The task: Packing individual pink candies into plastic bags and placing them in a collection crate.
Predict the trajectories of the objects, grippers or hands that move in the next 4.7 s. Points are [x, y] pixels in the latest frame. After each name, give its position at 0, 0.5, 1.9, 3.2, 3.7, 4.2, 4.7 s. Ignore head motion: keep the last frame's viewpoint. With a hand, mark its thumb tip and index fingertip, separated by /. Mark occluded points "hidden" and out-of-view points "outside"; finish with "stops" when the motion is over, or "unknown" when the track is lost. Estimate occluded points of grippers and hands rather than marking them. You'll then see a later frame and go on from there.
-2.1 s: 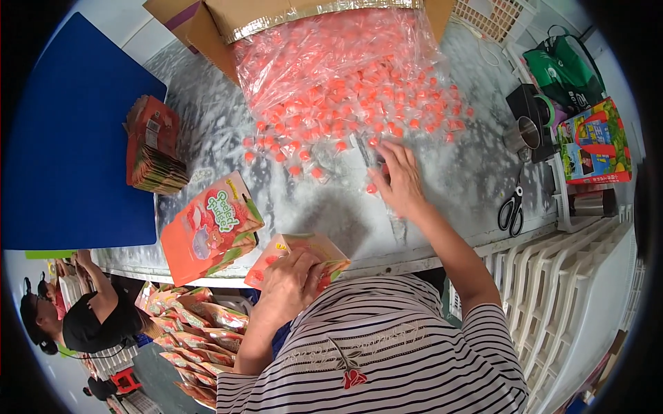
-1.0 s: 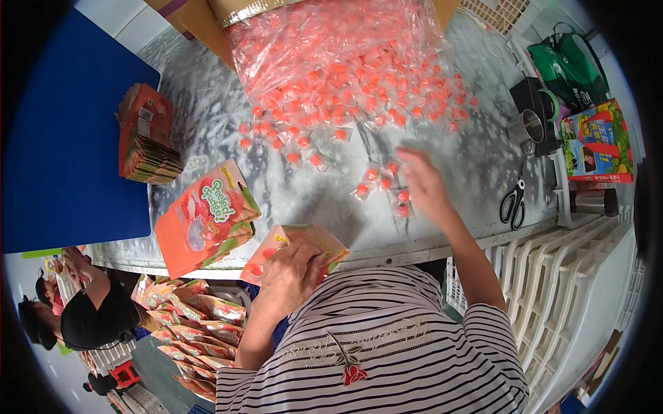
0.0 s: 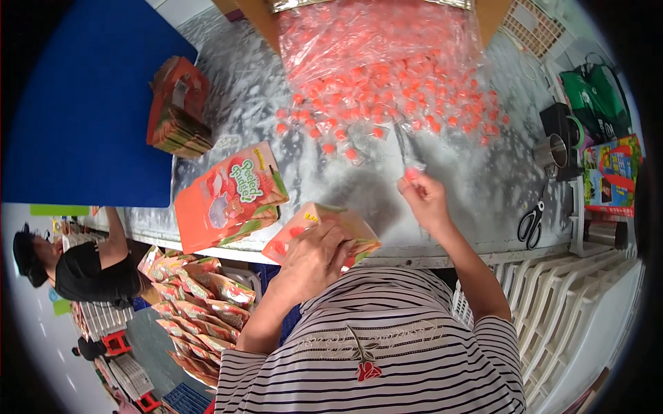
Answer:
pink printed candy pouch: [321, 236] [320, 232] [324, 224] [309, 233] [309, 233] [301, 235] [299, 234]
handful of wrapped pink candies: [413, 176] [373, 213] [397, 188] hidden hidden hidden hidden
handful of wrapped pink candies: hidden hidden hidden [354, 165] [353, 173] [364, 183] [356, 185]
left hand: [346, 245]/[345, 237] [358, 249]/[356, 237] [343, 243]/[338, 237] [317, 244]/[314, 239] [319, 248]/[313, 242] [300, 247]/[297, 240] [300, 244]/[295, 242]
right hand: [399, 188]/[400, 188] [361, 224]/[366, 214] [390, 201]/[392, 190] [340, 166]/[338, 145] [336, 182]/[330, 173] [384, 164]/[376, 150] [340, 211]/[334, 166]

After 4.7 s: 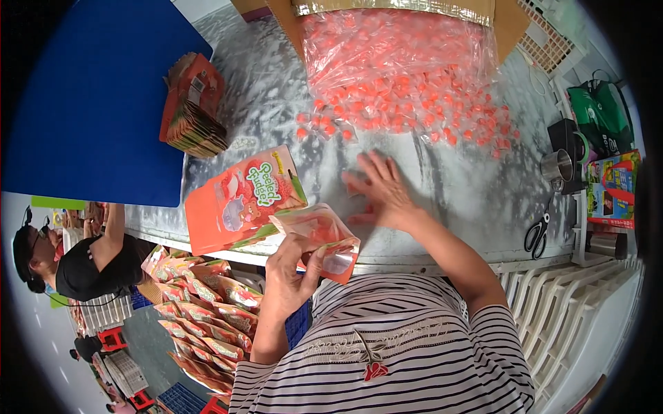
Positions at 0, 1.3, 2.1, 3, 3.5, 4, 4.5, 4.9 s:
pink printed candy pouch: [321, 240] [344, 221] [349, 235] [380, 269] [377, 264] [374, 241] stops
handful of wrapped pink candies: [371, 193] [368, 209] hidden hidden hidden hidden hidden hidden
left hand: [321, 250]/[317, 247] [376, 239]/[377, 228] [329, 237]/[314, 199] [369, 260]/[383, 240] [364, 252]/[377, 241] [338, 226]/[352, 225] [340, 219]/[349, 215] [355, 226]/[358, 216]
right hand: [355, 217]/[351, 173] [383, 215]/[375, 198] [393, 263]/[390, 254] [394, 286]/[409, 273] [398, 268]/[405, 266] [388, 232]/[390, 200] [400, 207]/[392, 206] [387, 221]/[379, 217]

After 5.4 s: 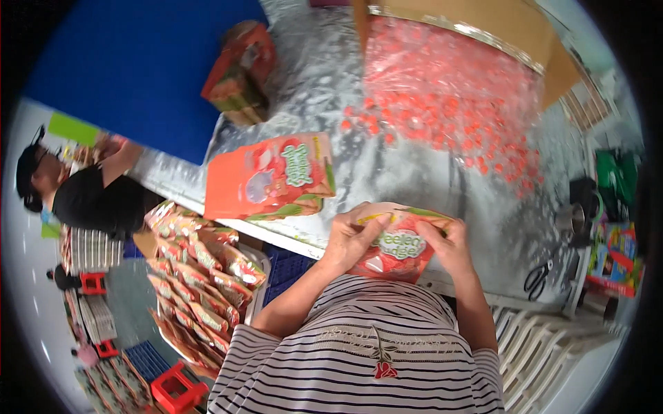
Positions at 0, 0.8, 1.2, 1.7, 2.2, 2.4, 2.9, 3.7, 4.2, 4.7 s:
pink printed candy pouch: [398, 243] [356, 258] [287, 250] [219, 263] [171, 292] [231, 252] [231, 252] hidden hidden hidden
pink printed candy pouch: [269, 174] [269, 174] [269, 174] [269, 174] [269, 174] [269, 174] [269, 174] [272, 174] [351, 233] [348, 250]
left hand: [387, 219]/[390, 214] [319, 248]/[323, 237] [214, 310]/[207, 309] [205, 301]/[206, 305] [188, 330]/[191, 332] [186, 332]/[191, 334] [212, 282]/[194, 279] [322, 197]/[323, 179] [387, 268]/[402, 254] [366, 257]/[392, 239]
right hand: [419, 223]/[412, 221] [381, 238]/[379, 233] [302, 227]/[303, 223] [226, 249]/[232, 253] [178, 290]/[184, 287] [201, 308]/[200, 292] [316, 248]/[316, 245] [387, 247]/[378, 246] [402, 229]/[398, 233] [381, 250]/[380, 255]

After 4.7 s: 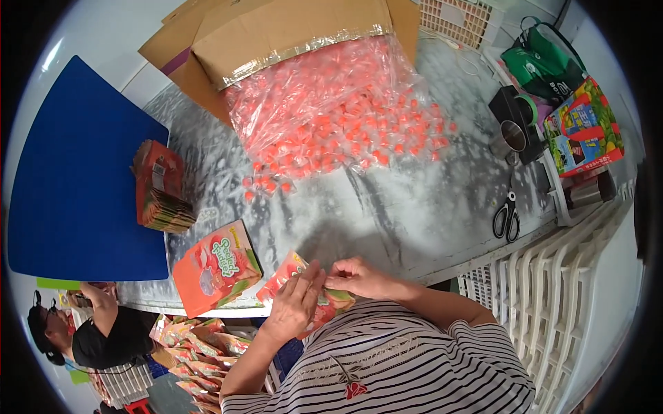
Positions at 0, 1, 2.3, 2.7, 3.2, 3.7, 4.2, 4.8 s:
handful of wrapped pink candies: hidden hidden hidden hidden hidden [364, 213] [371, 216] [392, 214]
left hand: [313, 295]/[322, 272] [315, 307]/[317, 296] [321, 292]/[321, 285] [324, 292]/[321, 288] [327, 297]/[325, 292] [326, 295]/[324, 292] [326, 298]/[324, 295] [322, 303]/[321, 298]
right hand: [324, 283]/[329, 286] [328, 275]/[331, 271] [393, 115]/[405, 102] [421, 138]/[426, 129] [330, 196]/[334, 165] [355, 215]/[351, 186] [371, 224]/[367, 204] [374, 257]/[366, 244]

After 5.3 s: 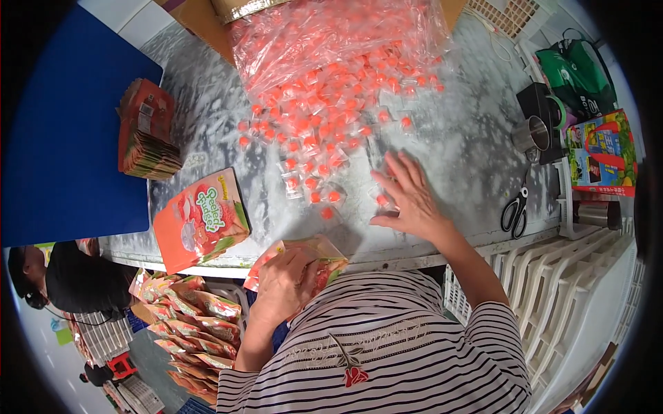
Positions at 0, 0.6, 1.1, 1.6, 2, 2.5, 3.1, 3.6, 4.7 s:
pink printed candy pouch: [297, 266] [313, 254] [322, 251] [327, 256] [320, 260] [275, 273] [269, 278] [273, 274] [301, 265]
handful of wrapped pink candies: [392, 193] [404, 197] [350, 212] [349, 216] hidden hidden hidden hidden hidden
handful of wrapped pink candies: hidden hidden hidden hidden [324, 200] [327, 196] [334, 211] [327, 216] [304, 233]
left hand: [315, 265]/[313, 261] [329, 246]/[330, 233] [348, 256]/[353, 242] [353, 249]/[355, 240] [347, 269]/[343, 266] [263, 269]/[257, 265] [249, 273]/[245, 274] [257, 268]/[253, 269] [320, 257]/[315, 251]
right hand: [378, 214]/[378, 175] [399, 186]/[392, 186] [343, 206]/[346, 195] [344, 173]/[335, 197] [345, 197]/[342, 208] [328, 215]/[318, 198] [350, 166]/[341, 161] [323, 241]/[310, 198] [310, 231]/[304, 218]

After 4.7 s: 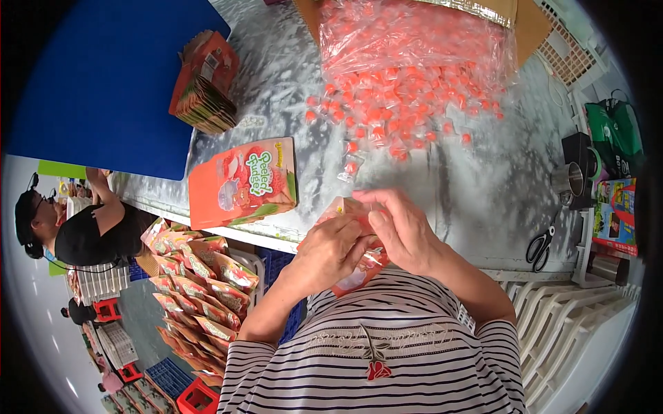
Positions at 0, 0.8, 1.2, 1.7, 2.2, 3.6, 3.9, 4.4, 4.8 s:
pink printed candy pouch: [348, 246] [367, 229] [356, 202] [338, 225] [319, 218] [317, 229] [339, 219] [368, 218] [357, 221]
handful of wrapped pink candies: hidden hidden hidden [402, 150] [402, 172] [391, 178] [413, 197] [390, 168] hidden
left hand: [368, 242]/[365, 235] [379, 251]/[384, 241] [347, 217]/[342, 216] [306, 197]/[297, 206] [295, 212]/[285, 220] [315, 227]/[304, 235] [333, 226]/[329, 226] [379, 221]/[376, 216] [371, 230]/[370, 222]
right hand: [371, 213]/[367, 199] [389, 264]/[390, 230] [394, 238]/[406, 176] [382, 247]/[386, 243] [400, 182]/[401, 164] [372, 185]/[388, 158] [406, 196]/[407, 183] [394, 158]/[381, 151] [391, 197]/[389, 187]

